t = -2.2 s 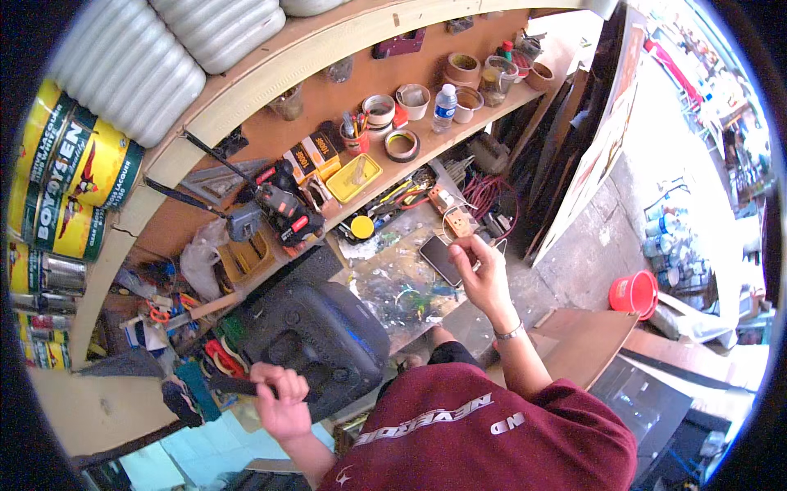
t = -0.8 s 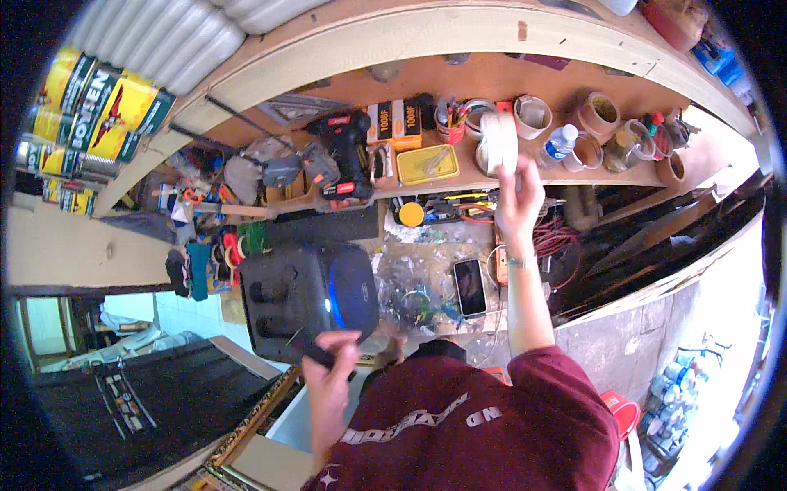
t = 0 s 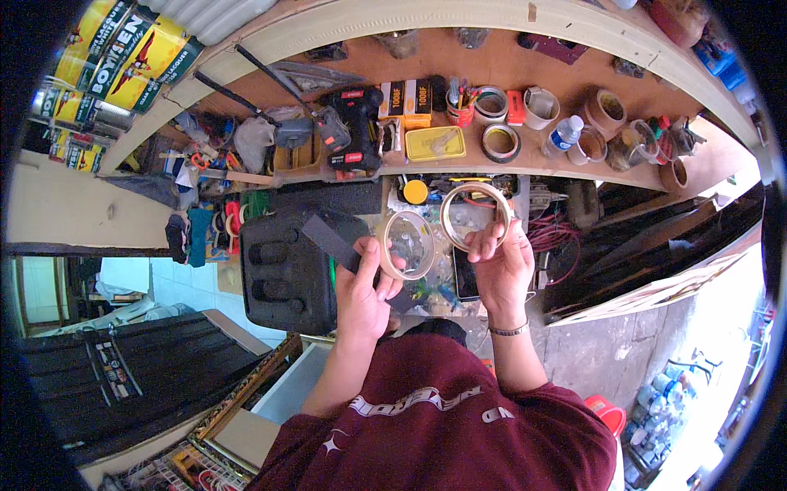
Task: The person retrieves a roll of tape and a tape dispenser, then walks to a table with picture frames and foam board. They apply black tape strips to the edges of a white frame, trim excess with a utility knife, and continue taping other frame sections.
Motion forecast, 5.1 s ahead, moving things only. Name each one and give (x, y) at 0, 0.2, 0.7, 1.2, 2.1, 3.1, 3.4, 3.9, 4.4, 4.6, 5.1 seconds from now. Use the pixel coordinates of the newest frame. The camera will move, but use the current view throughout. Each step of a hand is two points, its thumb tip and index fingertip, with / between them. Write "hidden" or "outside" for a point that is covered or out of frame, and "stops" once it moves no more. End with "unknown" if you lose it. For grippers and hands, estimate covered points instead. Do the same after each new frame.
black mat board strip with white back: (348, 257) (349, 261) (344, 258) (325, 295) (237, 322) (206, 327) (208, 319) (215, 303) (225, 284) (217, 281) (213, 282)
cream masking tape roll: (476, 216) (482, 219) (460, 263) (335, 306) (154, 323) (189, 308) (189, 299) (207, 283) (170, 276) (154, 272) (161, 275)
thin, nearly used-up tape roll: (407, 244) (406, 246) (406, 252) (519, 114) (496, 102) stops
green tape dispenser: (253, 206) (253, 206) (253, 206) (253, 206) (253, 206) (253, 221) (263, 246) (241, 268) (188, 265) stops
green triangular dispenser spool: hidden hidden hidden hidden hidden (277, 220) (293, 248) (276, 258) (235, 279) (228, 279) (223, 280)
empty cardboard tape core: hidden hidden hidden hidden (183, 258) (279, 220) (292, 248) (278, 257) (238, 277) stops
left hand: (366, 242)/(382, 244) (359, 245)/(378, 247) (359, 246)/(381, 245) (334, 282)/(352, 276) (261, 330)/(265, 311) (208, 316)/(214, 315) (209, 309)/(217, 308) (272, 292)/(277, 293) (227, 280)/(235, 280) (221, 281)/(226, 280) (213, 276)/(224, 282)
right hand: (519, 222)/(496, 234) (529, 217)/(509, 229) (441, 287)/(438, 282) (511, 127)/(508, 115) (278, 331)/(268, 311) (266, 245)/(284, 235) (287, 278)/(303, 266) (271, 262)/(280, 254) (234, 278)/(241, 276) (230, 278)/(235, 277) (226, 277)/(233, 279)

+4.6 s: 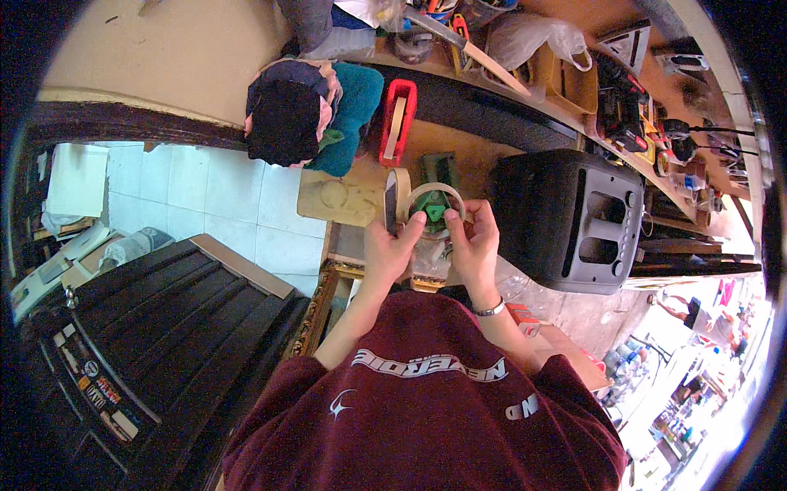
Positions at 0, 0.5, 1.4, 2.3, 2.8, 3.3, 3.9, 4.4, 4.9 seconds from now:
black mat board strip with white back: (391, 211) (361, 209) (352, 220) (458, 302) (541, 365) (630, 373) (667, 340) (672, 355) (674, 359)
cream masking tape roll: (400, 196) (375, 203) hidden (377, 233) (563, 335) (633, 369) (660, 352) (665, 366) (671, 364)
green tape dispenser: (440, 179) (440, 179) (440, 179) (459, 195) (527, 301) (622, 348) (641, 377) (658, 382) (675, 377)
green triangular dispenser spool: (434, 211) (396, 208) (373, 213) (380, 254) (559, 363) (634, 367) (660, 352) (665, 366) (670, 365)
empty cardboard tape core: (434, 207) (403, 210) (459, 160) (461, 134) hidden hidden hidden hidden hidden
left hand: (420, 214)/(413, 211) (369, 199)/(388, 211) (371, 222)/(368, 233) (377, 275)/(364, 248) (543, 383)/(556, 353) (627, 370)/(637, 368) (663, 350)/(662, 345) (668, 366)/(664, 364) (672, 367)/(667, 366)
right hand: (450, 211)/(457, 211) (419, 206)/(417, 209) (473, 158)/(472, 160) (413, 234)/(441, 219) (482, 329)/(499, 308) (558, 350)/(578, 342) (596, 364)/(598, 373) (627, 374)/(625, 383) (649, 373)/(649, 379)

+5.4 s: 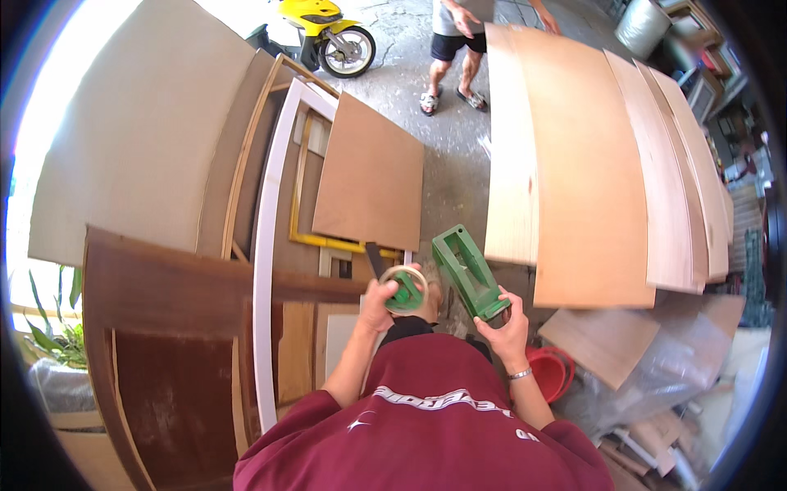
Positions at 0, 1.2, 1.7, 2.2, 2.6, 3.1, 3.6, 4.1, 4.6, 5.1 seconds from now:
black mat board strip with white back: (380, 273) (382, 13) outside outside outside outside outside outside stops
cream masking tape roll: (402, 290) (390, 12) outside outside outside outside outside outside stops
green tape dispenser: (470, 273) (428, 9) outside outside outside outside outside outside stops
green triangular dispenser spool: (403, 291) (390, 12) outside outside outside outside outside outside stops
left hand: (396, 284)/(414, 266) (384, 6)/(392, 10) outside outside outside outside outside outside stops
right hand: (478, 317)/(501, 294) (432, 14)/(444, 8) outside outside outside outside outside outside stops

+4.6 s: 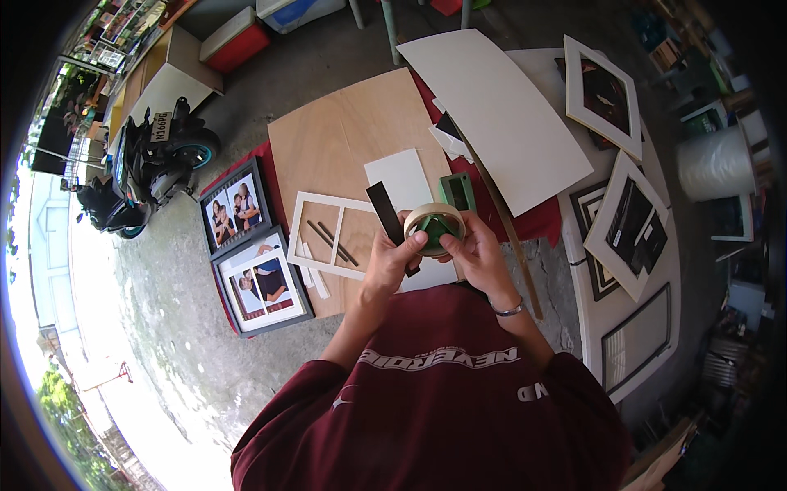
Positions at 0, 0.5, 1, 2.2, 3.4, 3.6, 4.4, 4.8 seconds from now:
black mat board strip with white back: (392, 227) (388, 228) (392, 245) (413, 242) (389, 234) stops
cream masking tape roll: (434, 230) (430, 234) (431, 259) (432, 239) (411, 230) stops
green triangular dispenser spool: (434, 233) (430, 239) (431, 268) (427, 237) (413, 227) stops
left hand: (423, 230)/(424, 225) (414, 242)/(413, 233) (435, 275)/(429, 249) (418, 233)/(433, 240) (409, 218)/(418, 217) stops
right hand: (444, 236)/(446, 223) (438, 249)/(444, 225) (447, 270)/(452, 237) (448, 235)/(445, 207) (455, 247)/(446, 234) (457, 245)/(447, 228) (453, 241)/(452, 229) (452, 238)/(448, 231)

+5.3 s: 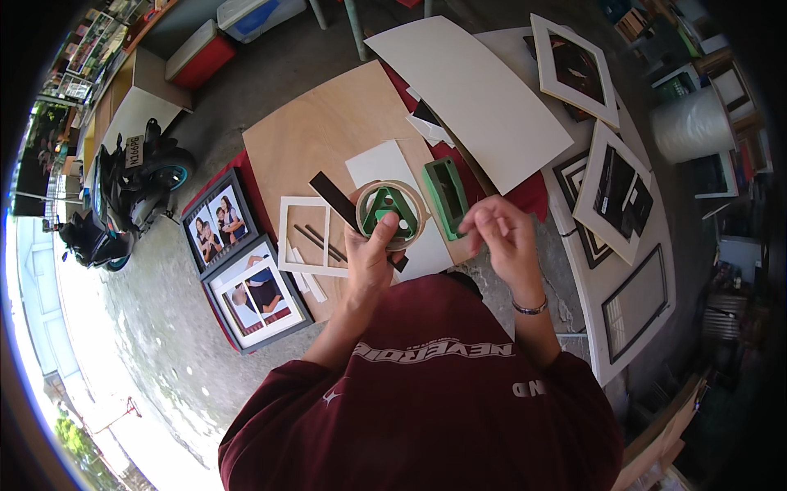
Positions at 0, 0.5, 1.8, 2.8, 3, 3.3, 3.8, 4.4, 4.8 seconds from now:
black mat board strip with white back: (357, 220) (387, 230) (448, 179) (442, 175) stops
cream masking tape roll: (389, 215) (429, 242) (448, 186) stops
green triangular dispenser spool: (387, 214) (419, 251) hidden hidden hidden hidden hidden hidden hidden
left hand: (393, 216)/(382, 193) (423, 265)/(416, 227) (436, 191)/(447, 177) (436, 193)/(451, 169) stops
right hand: (477, 212)/(472, 222) (454, 255)/(451, 265) (453, 206)/(458, 213) (457, 222)/(462, 226) (461, 234)/(466, 237) (462, 240)/(464, 242) (460, 240)/(461, 244) (467, 240)/(469, 239) (461, 238)/(463, 237)

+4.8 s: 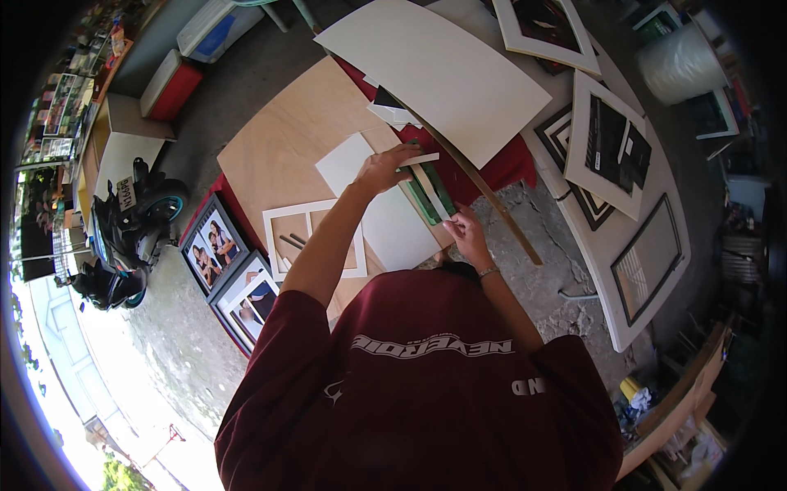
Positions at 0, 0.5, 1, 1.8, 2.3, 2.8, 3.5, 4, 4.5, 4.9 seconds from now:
black mat board strip with white back: (412, 160) (399, 155) (369, 209) (364, 251) (310, 284) (323, 285) (313, 272) (347, 270) (359, 268) (365, 264)
left hand: (409, 178)/(420, 151) (406, 169)/(402, 149) (363, 198)/(376, 199) (366, 254)/(364, 242) (314, 300)/(308, 276) (321, 299)/(321, 276) (306, 281)/(309, 263) (339, 280)/(339, 263) (352, 280)/(350, 262) (359, 272)/(357, 256)
right hand: (446, 220)/(449, 219) (476, 222)/(471, 232) (487, 229)/(486, 242) (480, 220)/(482, 231) (482, 267)/(483, 274) (403, 283)/(414, 289) (483, 221)/(492, 230) (514, 171)/(515, 177) (502, 171)/(516, 182) (514, 159)/(512, 165)

